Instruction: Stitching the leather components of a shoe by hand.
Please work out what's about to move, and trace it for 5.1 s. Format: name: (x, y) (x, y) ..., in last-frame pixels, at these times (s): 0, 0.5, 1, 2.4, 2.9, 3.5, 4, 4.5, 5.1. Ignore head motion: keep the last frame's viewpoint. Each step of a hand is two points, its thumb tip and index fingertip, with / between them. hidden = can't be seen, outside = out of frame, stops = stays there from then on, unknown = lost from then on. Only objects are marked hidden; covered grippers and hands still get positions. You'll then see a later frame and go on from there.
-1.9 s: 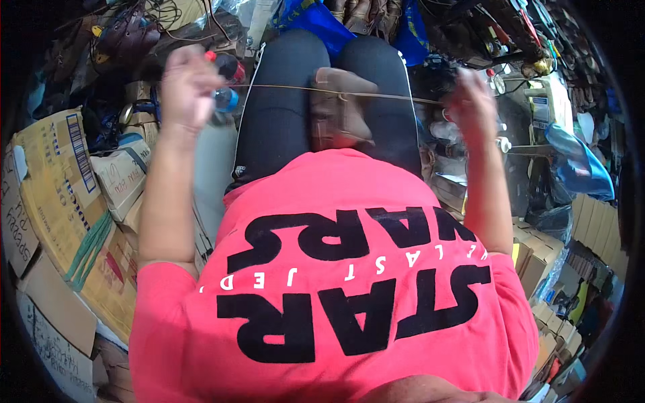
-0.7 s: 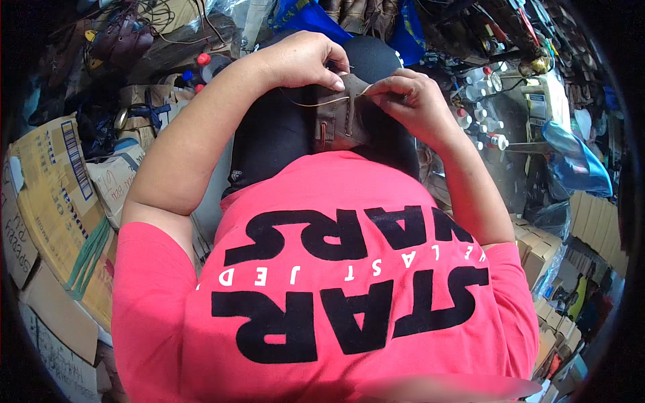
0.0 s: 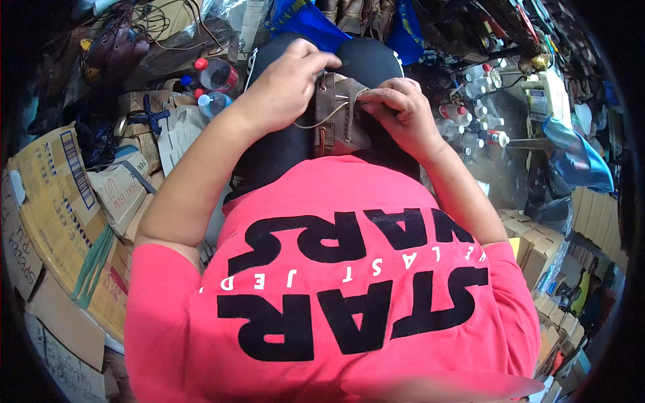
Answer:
tan stitching thread: (332, 114) (331, 117) (331, 119) (323, 111) (326, 106) (331, 96) (339, 94) (339, 108) (359, 110)
steel sewing needle: (348, 98) (346, 97) (349, 96) (334, 93) hidden hidden hidden hidden hidden
steel sewing needle: hidden (334, 96) (339, 98) (358, 92) hidden hidden hidden hidden hidden
left hand: (315, 74)/(332, 69) (319, 95)/(327, 92) (314, 101)/(333, 94) (318, 98)/(311, 94) (317, 97)/(325, 94) (278, 36)/(289, 56) (269, 96)/(250, 94) (328, 98)/(342, 82) (339, 99)/(345, 83)
right hand: (368, 108)/(363, 100) (377, 96)/(362, 93) (381, 105)/(360, 93) (372, 92)/(377, 87) (365, 98)/(369, 94) (400, 47)/(382, 63) (415, 108)/(425, 106) (376, 103)/(358, 86) (405, 109)/(394, 95)

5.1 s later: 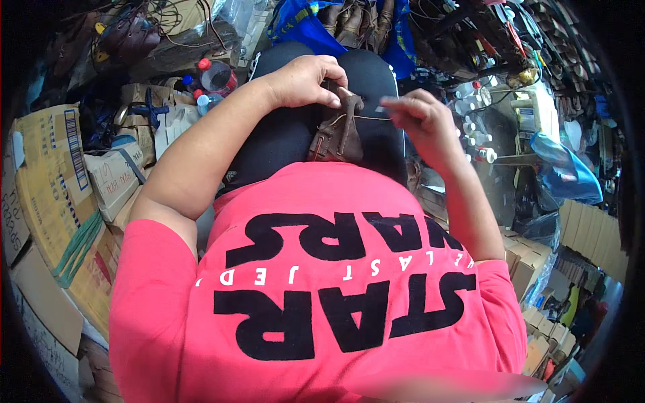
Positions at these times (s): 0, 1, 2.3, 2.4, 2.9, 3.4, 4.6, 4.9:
tan stitching thread: (351, 116) (337, 119) (330, 118) (331, 117) (325, 119) (323, 118) (362, 110) (345, 112)
steel sewing needle: hidden (356, 112) (351, 109) (351, 109) (351, 109) (335, 107) hidden hidden
left hand: (332, 105)/(340, 91) (335, 106)/(343, 90) (316, 111)/(331, 104) (323, 111)/(338, 105) (314, 109)/(329, 102) (327, 106)/(324, 100) (308, 108)/(319, 103) (318, 106)/(327, 102)
right hand: (394, 116)/(384, 103) (368, 117)/(362, 109) (370, 113)/(356, 106) (368, 113)/(357, 107) (359, 116)/(350, 105) (352, 112)/(357, 104) (391, 99)/(388, 89) (357, 114)/(357, 109)

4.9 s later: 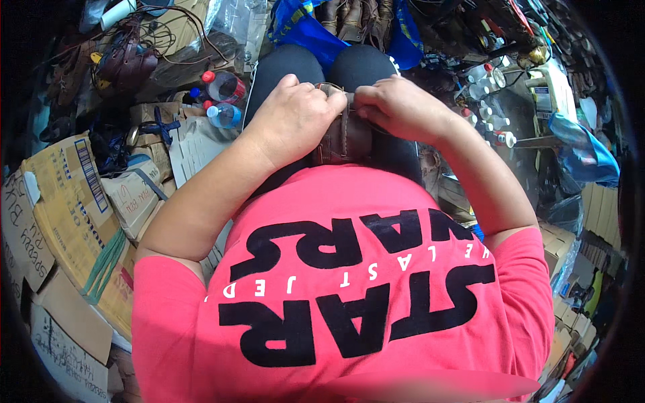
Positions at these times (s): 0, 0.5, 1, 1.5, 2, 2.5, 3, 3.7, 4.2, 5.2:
tan stitching thread: (351, 113) (333, 107) (339, 108) (340, 109) (330, 110) (331, 112) (331, 119) (325, 124) (328, 121) (322, 122)
steel sewing needle: hidden (422, 85) (396, 97) (369, 111) (360, 104) (358, 104) (346, 106) (352, 104) (350, 103) (334, 103)
steel sewing needle: hidden hidden hidden hidden hidden hidden hidden (334, 104) (341, 104) (352, 104)
left hand: (322, 110)/(331, 105) (218, 114)/(215, 116) (216, 71)/(219, 82) (339, 100)/(339, 91) (338, 101)/(339, 90) (337, 102)/(332, 92) (322, 86)/(333, 76) (314, 104)/(323, 98) (323, 106)/(331, 103) (321, 106)/(324, 96)
right hand: (364, 114)/(364, 108) (431, 88)/(428, 90) (462, 79)/(460, 86) (383, 118)/(377, 110) (372, 110)/(366, 101) (364, 106)/(361, 101) (364, 120)/(360, 109) (374, 103)/(358, 100) (370, 106)/(357, 101) (358, 111)/(354, 99)

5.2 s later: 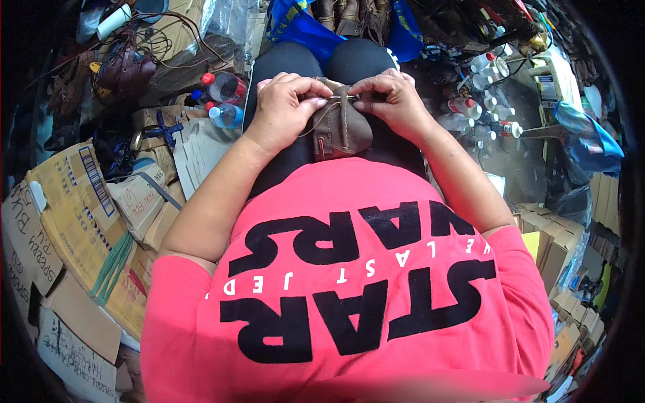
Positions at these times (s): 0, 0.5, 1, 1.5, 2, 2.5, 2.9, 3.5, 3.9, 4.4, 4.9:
tan stitching thread: (322, 118) (329, 113) (341, 106) (354, 99) (342, 99) (334, 101) (298, 96) (325, 96) (335, 99) (347, 102) (359, 106)
steel sewing needle: (352, 98) (358, 96) hidden hidden hidden hidden (378, 49) hidden hidden hidden (372, 104)
left hand: (320, 101)/(323, 91) (320, 102)/(315, 97) (316, 102)/(331, 97) (317, 103)/(322, 98) (315, 102)/(325, 97) (251, 114)/(257, 111) (187, 39)/(197, 47) (288, 101)/(270, 102) (330, 92)/(348, 74) (342, 95)/(338, 77) (335, 95)/(343, 77)
right hand: (359, 105)/(354, 93) (363, 99)/(369, 95) (364, 100)/(363, 98) (388, 86)/(386, 80) (371, 105)/(369, 101) (394, 94)/(397, 92) (395, 20)/(382, 27) (387, 104)/(405, 103) (370, 105)/(356, 87) (376, 94)/(373, 77) (382, 114)/(379, 109)

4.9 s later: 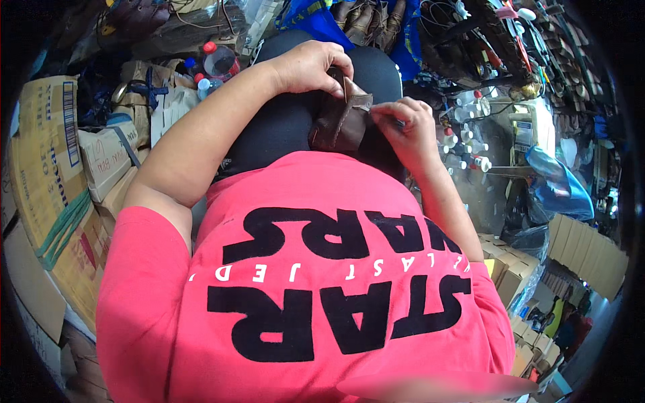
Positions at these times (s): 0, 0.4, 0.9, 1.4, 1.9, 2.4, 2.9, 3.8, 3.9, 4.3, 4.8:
brown leather shoe upper: (342, 119) (339, 118) (339, 119) (337, 118) (337, 93) (323, 92) (321, 93) (328, 107) (328, 110) (330, 115) (331, 116)
tan stitching thread: (360, 107) (356, 100) (354, 100) (352, 101) hidden hidden hidden (338, 101) (336, 102) (325, 99) (326, 100)
steel sewing needle: (368, 109) (365, 101) (363, 101) (360, 102) hidden hidden hidden hidden hidden (350, 98) (351, 98)
left hand: (333, 93)/(345, 79) (332, 94)/(345, 78) (336, 98)/(347, 79) (333, 93)/(347, 74) (344, 134)/(347, 132) (324, 133)/(328, 131) (326, 133)/(327, 129) (303, 79)/(321, 55) (309, 90)/(328, 71) (317, 95)/(330, 80) (315, 95)/(329, 80)
right hand: (375, 120)/(373, 115) (372, 113)/(371, 106) (372, 111)/(368, 103) (368, 107)/(369, 102) (369, 113)/(376, 94) (333, 100)/(343, 74) (327, 102)/(337, 79) (389, 102)/(377, 89) (372, 111)/(361, 105) (364, 104)/(359, 96) (363, 104)/(360, 96)

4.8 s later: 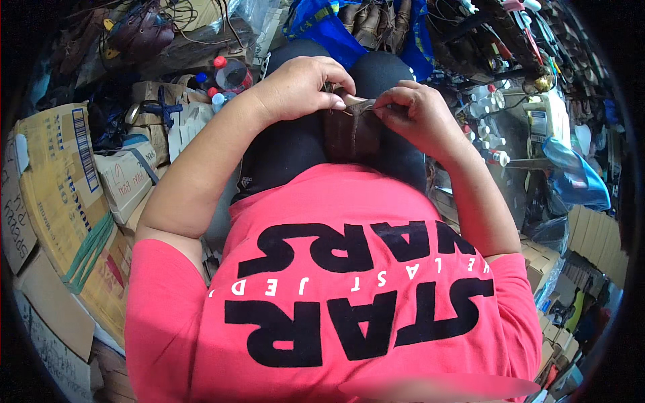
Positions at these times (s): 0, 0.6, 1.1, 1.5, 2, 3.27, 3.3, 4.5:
tan stitching thread: (346, 112) (349, 112) (344, 108) (340, 105) (343, 112) (345, 110) (346, 109) (395, 119)
steel sewing needle: hidden hidden hidden hidden (348, 105) (347, 106) (348, 105) (365, 109)
steel sewing needle: (370, 108) (366, 106) (361, 106) (357, 107) (361, 105) hidden hidden (385, 111)
left hand: (333, 106)/(347, 90) (341, 105)/(349, 92) (349, 109)/(349, 95) (314, 90)/(344, 79) (325, 108)/(333, 104) (326, 102)/(343, 98) (326, 103)/(342, 99) (343, 104)/(353, 104)
right hand: (383, 113)/(379, 105) (376, 112)/(372, 107) (370, 109)/(371, 103) (380, 121)/(372, 109) (377, 104)/(366, 103) (374, 109)/(361, 102) (374, 110)/(362, 102) (388, 87)/(381, 78)

